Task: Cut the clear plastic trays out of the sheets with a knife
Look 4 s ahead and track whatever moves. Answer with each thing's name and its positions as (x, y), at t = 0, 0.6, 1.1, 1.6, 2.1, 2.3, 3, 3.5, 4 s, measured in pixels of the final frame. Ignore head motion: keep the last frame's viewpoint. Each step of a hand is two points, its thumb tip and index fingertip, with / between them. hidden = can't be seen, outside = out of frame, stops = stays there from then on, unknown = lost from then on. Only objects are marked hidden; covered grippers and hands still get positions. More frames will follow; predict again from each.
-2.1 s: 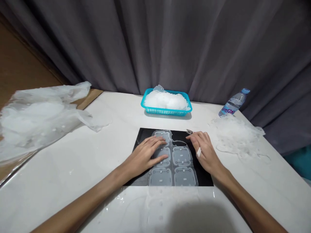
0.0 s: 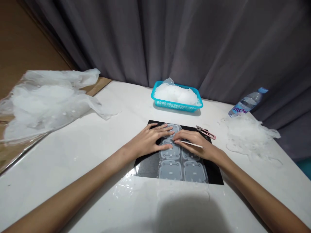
white craft knife: (190, 144) (192, 147) (190, 149) (195, 146) (219, 131) (209, 137) (185, 145) (192, 126) (195, 143)
single clear plastic tray: (173, 131) (173, 131) (173, 131) (173, 129) (172, 133) (168, 129) (165, 130) (168, 151) (171, 146)
left hand: (173, 148)/(176, 133) (173, 148)/(176, 132) (173, 148)/(175, 132) (172, 146)/(172, 121) (175, 133)/(174, 129) (171, 125)/(168, 128) (173, 130)/(167, 129) (178, 155)/(170, 146) (179, 152)/(175, 138)
right hand: (177, 143)/(172, 144) (181, 143)/(175, 146) (178, 145)/(173, 145) (185, 127)/(179, 124) (194, 121)/(181, 115) (197, 119)/(185, 113) (173, 137)/(174, 140) (191, 123)/(191, 126) (181, 136)/(179, 137)

